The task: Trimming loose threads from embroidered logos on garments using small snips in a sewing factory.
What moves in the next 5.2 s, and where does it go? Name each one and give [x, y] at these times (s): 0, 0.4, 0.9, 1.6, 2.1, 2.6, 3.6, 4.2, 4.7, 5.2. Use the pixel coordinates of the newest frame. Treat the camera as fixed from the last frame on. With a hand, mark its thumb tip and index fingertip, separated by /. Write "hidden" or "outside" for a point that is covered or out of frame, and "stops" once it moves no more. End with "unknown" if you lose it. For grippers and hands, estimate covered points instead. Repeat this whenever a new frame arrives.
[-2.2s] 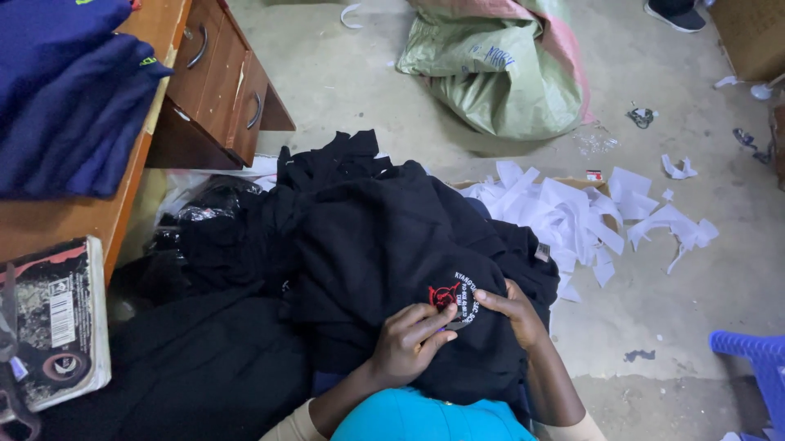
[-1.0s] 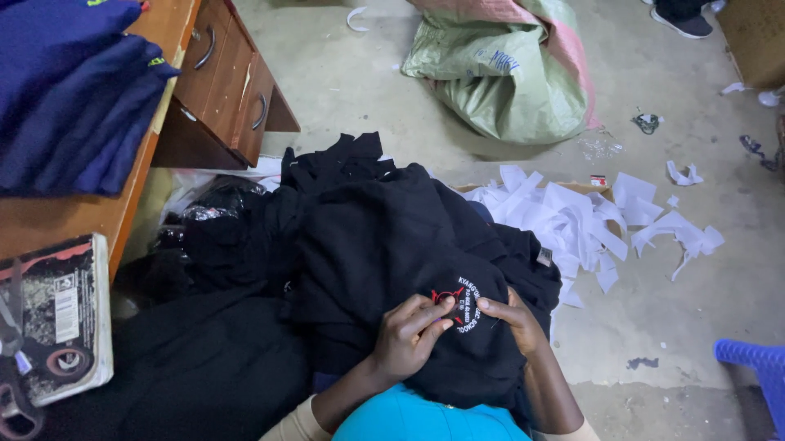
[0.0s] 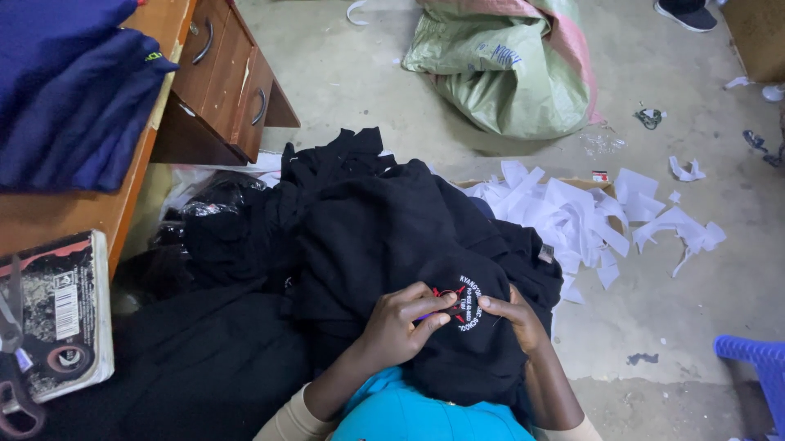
small purple thread snips: [434, 314] [435, 314] [443, 312] [445, 318] [447, 315] [446, 314] [449, 313] [449, 310] [448, 310] [455, 306]
left hand: [445, 319]/[452, 299] [448, 318]/[455, 298] [451, 314]/[457, 297] [453, 324]/[460, 303] [455, 324]/[460, 301] [454, 323]/[460, 302] [453, 314]/[462, 298] [459, 315]/[467, 294] stops
right hand: [484, 304]/[473, 278] [485, 304]/[471, 277] [485, 305]/[473, 280] [487, 296]/[471, 278] [485, 298]/[471, 279] [482, 300]/[469, 279] [483, 303]/[473, 280] [499, 292]/[481, 281] [495, 293]/[479, 278] [492, 297]/[478, 279]

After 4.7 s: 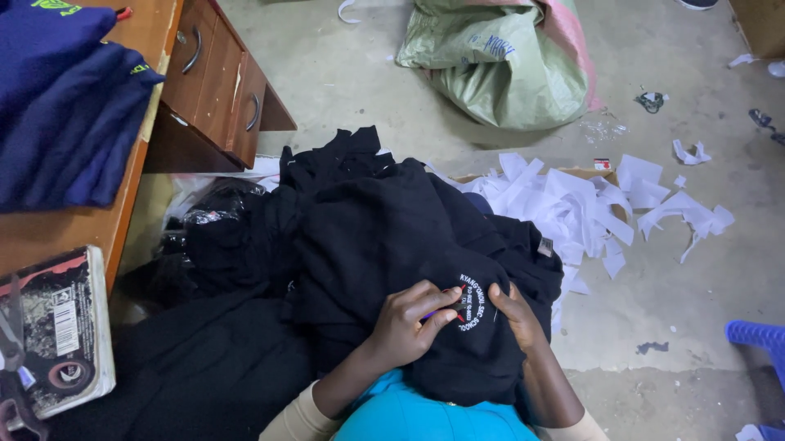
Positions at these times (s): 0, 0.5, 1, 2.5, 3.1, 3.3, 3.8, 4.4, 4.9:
small purple thread snips: [440, 309] [448, 304] [455, 321] [459, 307] [447, 321] [451, 319] [451, 323] [453, 316] [452, 314]
left hand: [452, 313]/[458, 293] [454, 307]/[459, 289] [461, 326]/[468, 304] [459, 311]/[469, 297] [455, 328]/[462, 306] [451, 328]/[458, 309] [453, 328]/[457, 317] [456, 322]/[460, 313] [457, 319]/[462, 312]
right hand: [491, 288]/[476, 273] [488, 293]/[475, 274] [488, 288]/[473, 274] [484, 288]/[470, 274] [490, 274]/[467, 273] [488, 276]/[467, 276] [477, 272]/[471, 285] [472, 277]/[473, 283] [470, 272]/[473, 272]

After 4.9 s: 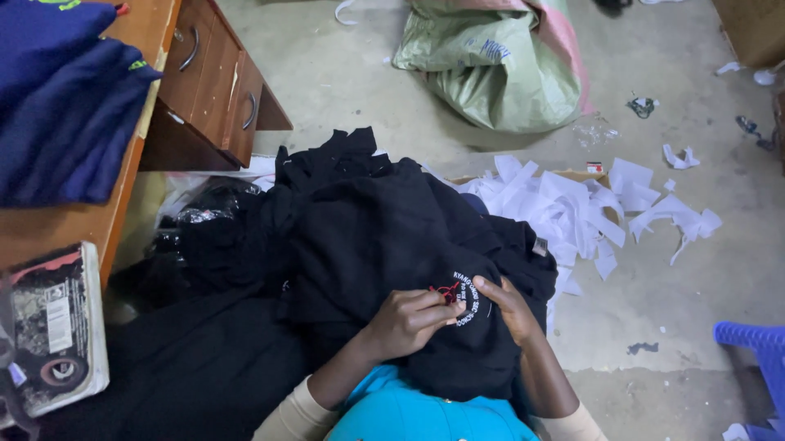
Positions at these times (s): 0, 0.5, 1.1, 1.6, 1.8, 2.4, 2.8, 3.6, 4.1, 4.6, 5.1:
small purple thread snips: [450, 315] [427, 319] [430, 316] [439, 318] [432, 314] [425, 312] [431, 314] [427, 313] [428, 310] [434, 307] [437, 313]
left hand: [455, 320]/[460, 313] [432, 325]/[434, 305] [440, 324]/[437, 301] [440, 327]/[443, 308] [434, 322]/[433, 303] [433, 318]/[431, 299] [437, 322]/[433, 300] [431, 322]/[428, 303] [430, 316]/[428, 300] [434, 317]/[433, 300] [436, 321]/[436, 302]
right hand: [467, 274]/[469, 275] [492, 280]/[475, 282] [493, 277]/[468, 280] [490, 278]/[463, 287] [492, 277]/[465, 285] [493, 278]/[465, 285] [495, 280]/[468, 285] stops

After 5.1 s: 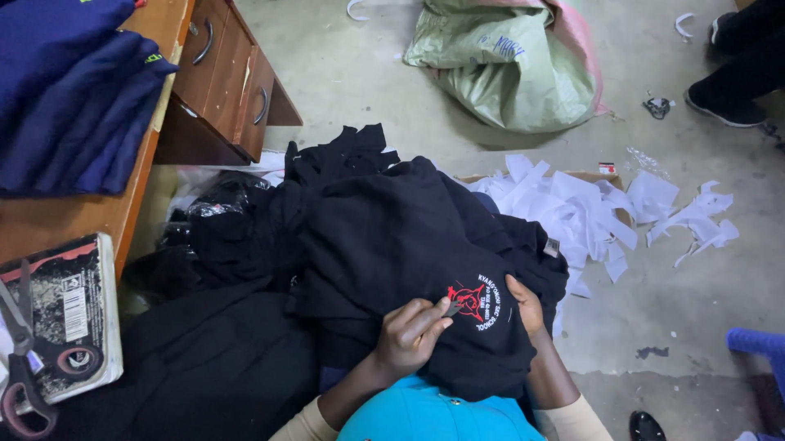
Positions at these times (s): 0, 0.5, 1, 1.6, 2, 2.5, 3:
small purple thread snips: [448, 312] [453, 309] [451, 291] [456, 298] [460, 291] [459, 290] [456, 379]
left hand: [447, 320]/[447, 301] [453, 316]/[454, 298] [456, 305]/[468, 289] [452, 303]/[462, 291] [457, 298]/[464, 284] [456, 293]/[460, 281] [468, 414]/[453, 406]

